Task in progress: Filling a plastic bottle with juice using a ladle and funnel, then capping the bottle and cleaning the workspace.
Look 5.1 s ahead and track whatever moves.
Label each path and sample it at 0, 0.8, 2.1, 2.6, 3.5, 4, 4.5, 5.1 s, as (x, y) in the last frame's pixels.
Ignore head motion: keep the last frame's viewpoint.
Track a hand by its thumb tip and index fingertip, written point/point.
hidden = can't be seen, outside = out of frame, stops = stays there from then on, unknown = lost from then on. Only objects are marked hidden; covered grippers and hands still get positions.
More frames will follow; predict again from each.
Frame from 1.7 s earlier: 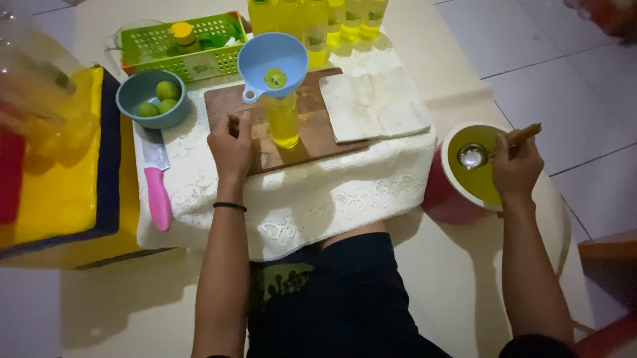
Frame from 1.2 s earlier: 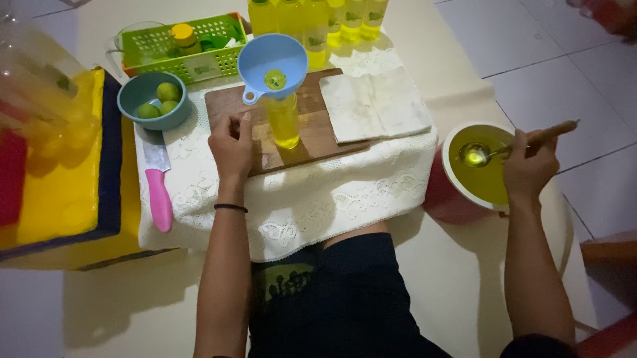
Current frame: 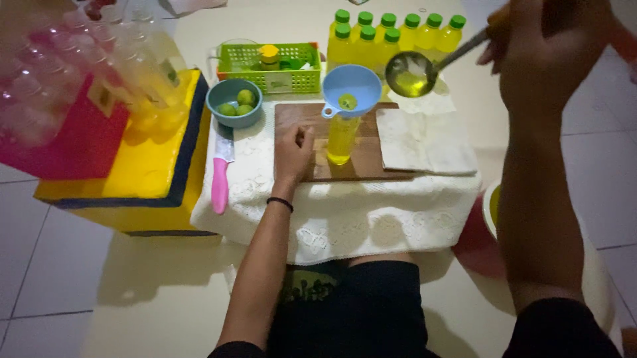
metal ladle with wooden handle: (473, 43) (450, 18) (586, 217) (566, 216) (547, 214) (538, 217) stops
right hand: outside/(515, 16) (451, 20)/(472, 30) (621, 215)/(611, 217) (590, 218)/(585, 219) (567, 207)/(561, 216) (547, 210)/(549, 211) (532, 212)/(535, 212) (524, 205)/(527, 215)

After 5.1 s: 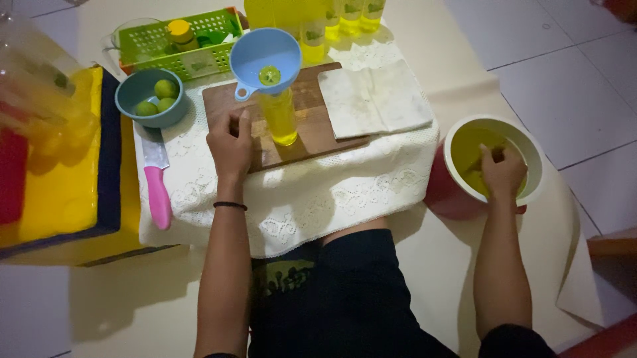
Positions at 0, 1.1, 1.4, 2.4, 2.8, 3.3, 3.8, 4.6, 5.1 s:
metal ladle with wooden handle: (495, 156) (487, 155) (499, 153) (513, 142) (516, 143) (528, 125) (492, 95) outside outside
left hand: (245, 112)/(242, 133) (244, 113)/(244, 130) (245, 112)/(246, 128) (244, 113)/(242, 132) (244, 112)/(242, 133) (244, 111)/(243, 130) (246, 112)/(247, 123) (242, 112)/(241, 131) (205, 86)/(230, 102)
right hand: (484, 146)/(488, 155) (494, 142)/(499, 146) (512, 138)/(514, 146) (536, 130)/(537, 137) (542, 130)/(544, 134) (571, 90)/(576, 101) unknown

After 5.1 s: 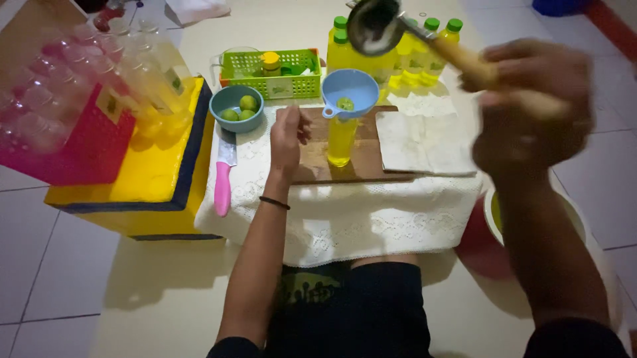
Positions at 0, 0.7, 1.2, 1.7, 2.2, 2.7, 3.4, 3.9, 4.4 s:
metal ladle with wooden handle: (443, 47) (582, 203) (553, 214) (568, 210) (600, 201) (616, 192) (619, 190) (545, 96) hidden
left hand: (295, 108)/(308, 123) (307, 118)/(320, 145) (318, 130)/(317, 153) (318, 131)/(316, 153) (318, 132)/(316, 155) (318, 131)/(316, 153) (317, 131)/(316, 154) (300, 111)/(314, 135) (328, 95)/(332, 125)
right hand: (496, 88)/(512, 79) (617, 179)/(619, 186) (579, 196)/(584, 202) (613, 193)/(612, 200) outside outside outside (616, 38)/(616, 55) unknown

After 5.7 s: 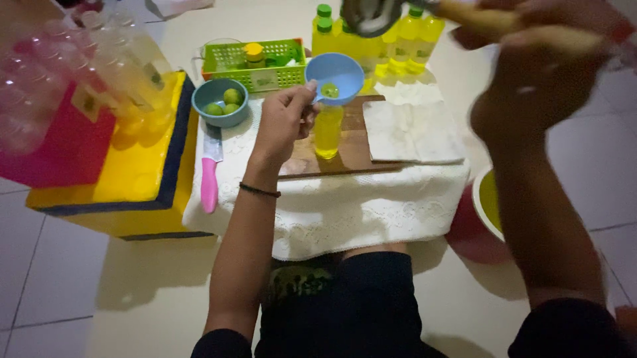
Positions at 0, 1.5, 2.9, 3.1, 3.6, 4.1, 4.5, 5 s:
metal ladle with wooden handle: (458, 12) (559, 187) (381, 20) (383, 33) (410, 9) (394, 42) (378, 66) (381, 61)
left hand: (313, 83)/(313, 112) (283, 115)/(294, 140) (311, 90)/(307, 118) (311, 91)/(309, 114) (314, 88)/(311, 112) (309, 84)/(307, 108) (314, 80)/(311, 107) (309, 77)/(302, 103)
right hand: (520, 32)/(530, 43) (600, 170)/(601, 177) outside/(380, 16) (392, 13)/(397, 37) (448, 41)/(482, 23) (422, 80)/(442, 54) (395, 107)/(418, 78) (402, 108)/(419, 80)

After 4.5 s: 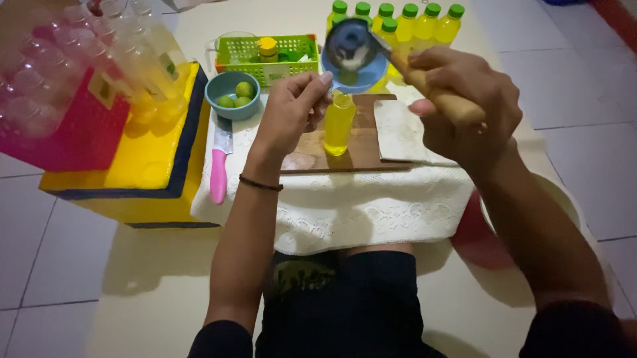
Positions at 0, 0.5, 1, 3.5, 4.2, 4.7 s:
metal ladle with wooden handle: (400, 64) (403, 59) (416, 61) (572, 219) (565, 217) (544, 217)
blue plastic funnel: (353, 72) (351, 67) (352, 67) (233, 42) stops
left hand: (331, 76)/(326, 103) (326, 73)/(318, 98) (330, 76)/(320, 102) (226, 49)/(233, 67) (297, 112)/(296, 120) (301, 140)/(302, 142)
right hand: (414, 106)/(440, 77) (422, 107)/(440, 80) (442, 108)/(456, 90) (566, 250)/(579, 216) (604, 222)/(584, 223) (545, 209)/(550, 220)

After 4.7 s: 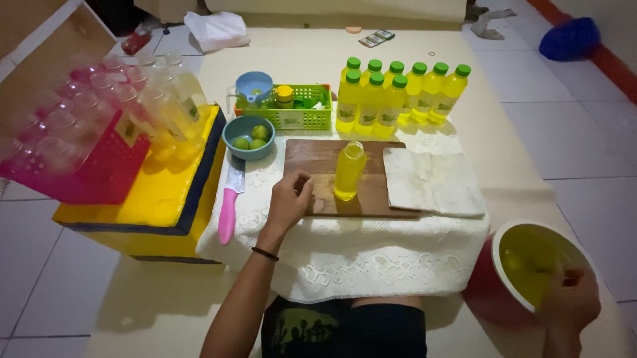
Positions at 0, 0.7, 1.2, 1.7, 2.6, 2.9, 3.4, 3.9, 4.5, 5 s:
metal ladle with wooden handle: (557, 271) (563, 270) (539, 299) (539, 299) (539, 299) (539, 299) (539, 299) hidden hidden hidden
green bottle cap: hidden hidden hidden hidden (323, 100) (353, 147) (382, 133) (354, 146) stops
left hand: (311, 181)/(312, 183) (310, 173)/(306, 178) (313, 112)/(311, 110) (316, 86)/(318, 83) (329, 102)/(323, 89) (355, 160)/(346, 141) (365, 178)/(334, 133) (374, 166)/(359, 140) (369, 167)/(357, 140) (374, 169)/(359, 146)
right hand: (558, 262)/(564, 275) (553, 260)/(558, 266) (387, 165)/(387, 173) (374, 163)/(373, 174) (389, 159)/(385, 161) (364, 163)/(373, 145) (375, 142)/(388, 120) (357, 152)/(339, 140) (358, 154)/(342, 145) (348, 152)/(354, 145)

